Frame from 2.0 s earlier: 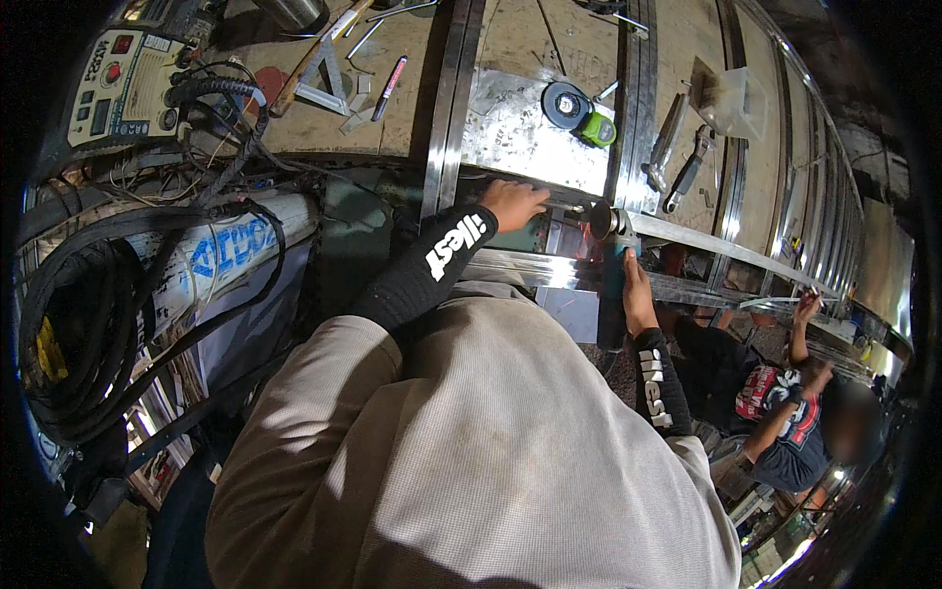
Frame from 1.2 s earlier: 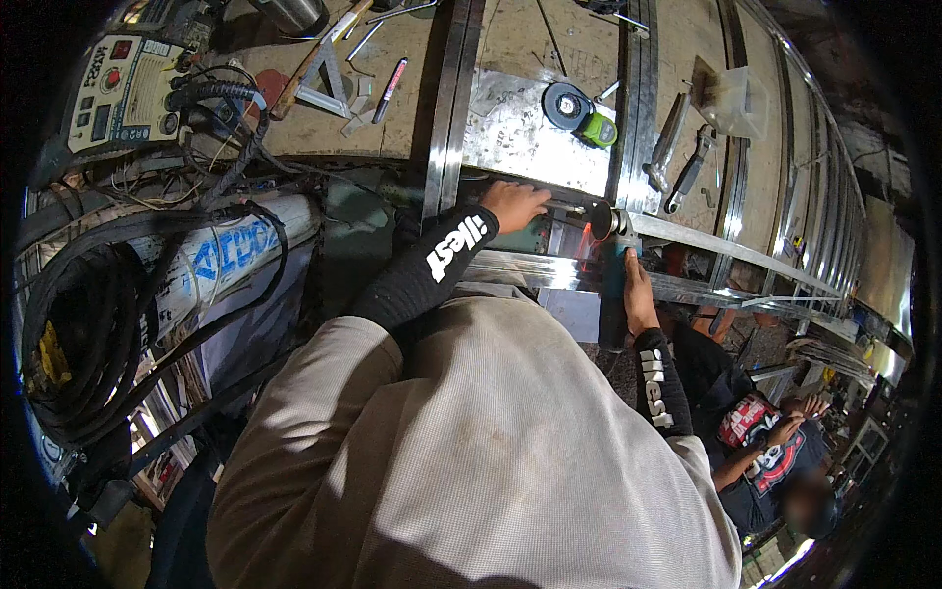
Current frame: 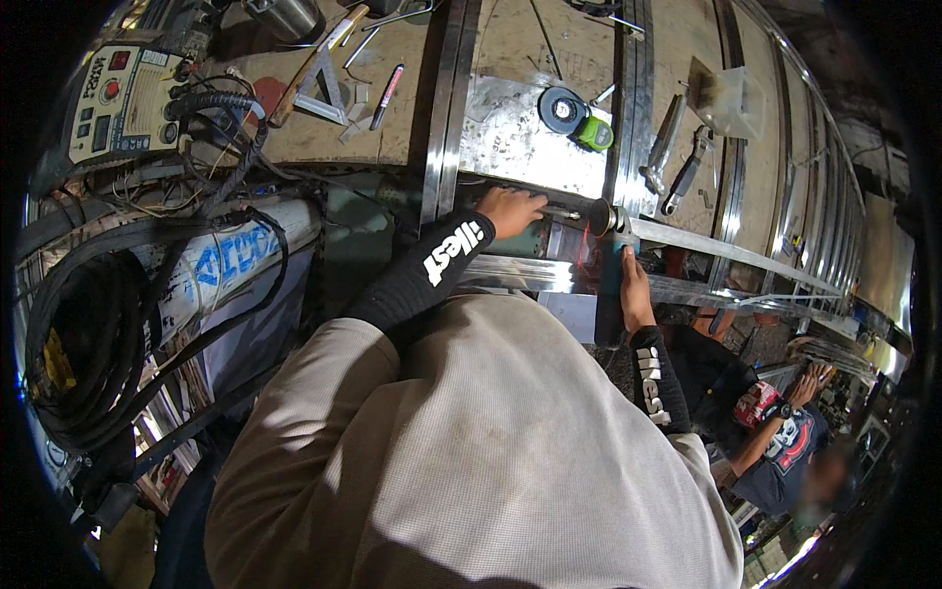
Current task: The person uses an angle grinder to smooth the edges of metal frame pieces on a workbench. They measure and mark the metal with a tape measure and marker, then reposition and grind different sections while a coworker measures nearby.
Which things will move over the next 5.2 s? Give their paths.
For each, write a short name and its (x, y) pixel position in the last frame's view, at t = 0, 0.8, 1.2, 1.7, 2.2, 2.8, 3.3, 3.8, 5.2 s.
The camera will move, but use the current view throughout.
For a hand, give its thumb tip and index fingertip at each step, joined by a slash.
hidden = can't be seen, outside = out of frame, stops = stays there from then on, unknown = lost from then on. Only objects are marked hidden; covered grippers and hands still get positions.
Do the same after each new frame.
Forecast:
teal angle grinder: (612, 253) (610, 260) (609, 256) (613, 264) (637, 283) (679, 319) (798, 395) (780, 378) (715, 329)
steel locking pliers: (553, 209) (554, 214) (553, 211) (552, 211) (557, 214) (537, 188) (482, 200) (463, 215) (424, 222)
small notched metal plate: hidden hidden hidden hidden (582, 224) (575, 178) (529, 144) (490, 139) (451, 133)
left hand: (538, 217)/(535, 205) (539, 221)/(535, 210) (538, 218)/(536, 205) (535, 218)/(537, 203) (540, 222)/(546, 204) (530, 200)/(528, 183) (479, 196)/(486, 200) (457, 208)/(466, 208) (418, 194)/(440, 213)
right hand: (631, 247)/(617, 253) (626, 255)/(610, 264) (627, 253)/(615, 261) (621, 257)/(619, 261) (626, 260)/(624, 264) (630, 265)/(618, 260) (589, 253)/(631, 211) (566, 248)/(610, 198) (537, 246)/(574, 198)

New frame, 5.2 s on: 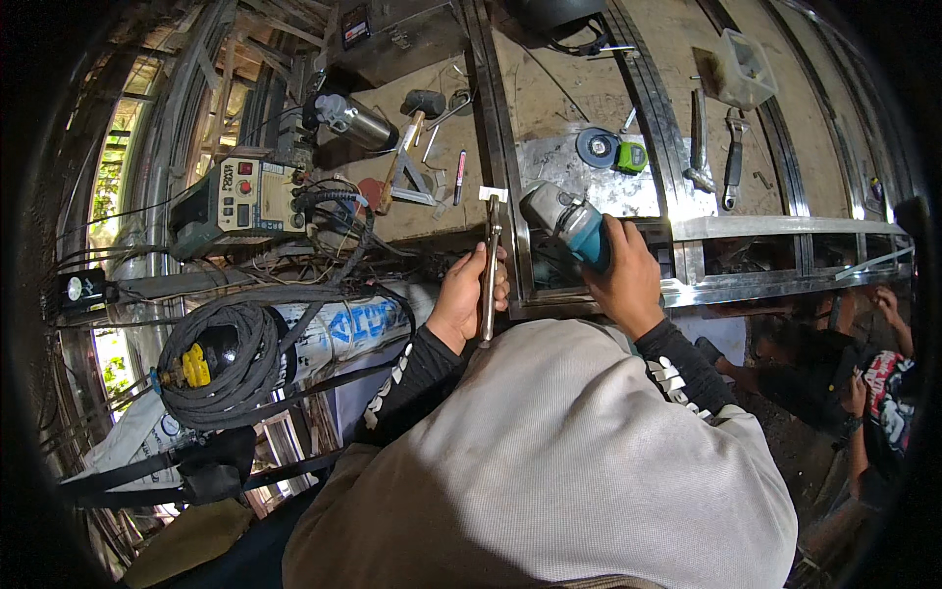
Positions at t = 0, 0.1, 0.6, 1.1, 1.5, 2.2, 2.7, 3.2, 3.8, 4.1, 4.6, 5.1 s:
teal angle grinder: (577, 227) (543, 222) (476, 209) (483, 199) (510, 185) (560, 196) (652, 381) (652, 381) (652, 381) (652, 381) (652, 381) hidden
steel locking pliers: (490, 265) (487, 263) (473, 255) (439, 252) (419, 271) (442, 260) (440, 261) (462, 232) (471, 220) (474, 219) (465, 216) (459, 248)
small notched metal plate: (493, 193) (489, 193) (481, 185) (438, 186) (408, 207) (439, 203) hidden hidden hidden hidden hidden hidden
left hand: (480, 243)/(502, 256) (477, 241)/(499, 254) (463, 229)/(482, 245) (426, 230)/(447, 241) (404, 249)/(425, 257) (440, 267)/(447, 254) (431, 274)/(438, 252) (445, 240)/(458, 242) (456, 258)/(458, 257) (465, 262)/(466, 253) (447, 259)/(446, 253) (436, 300)/(441, 281)
right hand: (590, 268)/(604, 216) (583, 268)/(597, 215) (557, 263)/(574, 219) (586, 195)/(556, 219) (553, 216)/(547, 227) (574, 228)/(593, 211) (569, 198)/(558, 203) (437, 266)/(442, 266) (453, 238)/(455, 247) (459, 239)/(461, 248) (458, 240)/(466, 254) (433, 273)/(472, 259)

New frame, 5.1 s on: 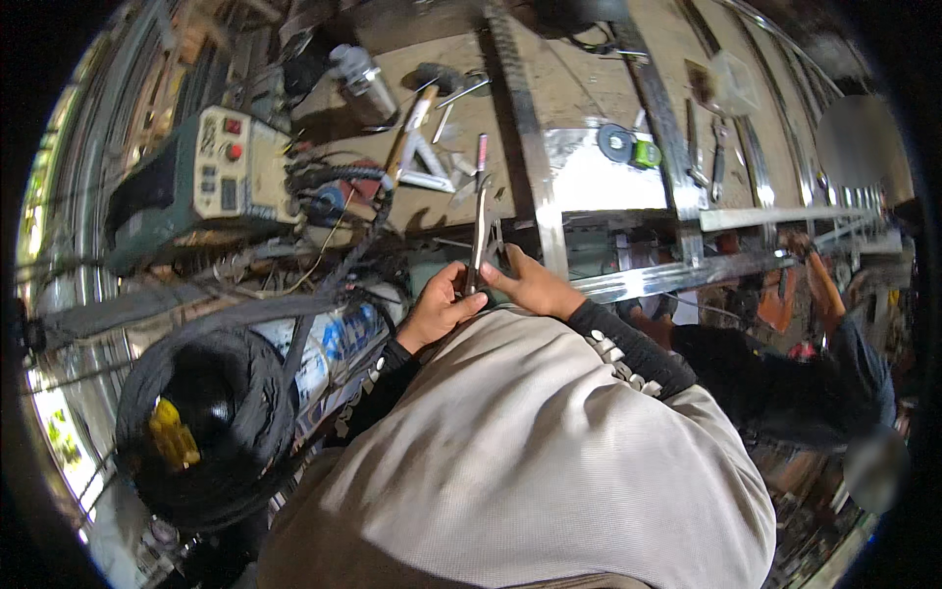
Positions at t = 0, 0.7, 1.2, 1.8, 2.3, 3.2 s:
steel locking pliers: (478, 240) (619, 262) (575, 240) (579, 232) (577, 236) (576, 163)
left hand: (484, 298)/(482, 277) (535, 268)/(530, 257) (504, 273)/(500, 256) (500, 262)/(496, 246) (492, 258)/(486, 242) (446, 321)/(432, 308)
right hand: (481, 268)/(500, 251) (608, 252)/(591, 259) (558, 245)/(546, 244) (561, 244)/(561, 254) (559, 250)/(563, 255) (628, 153)/(634, 136)

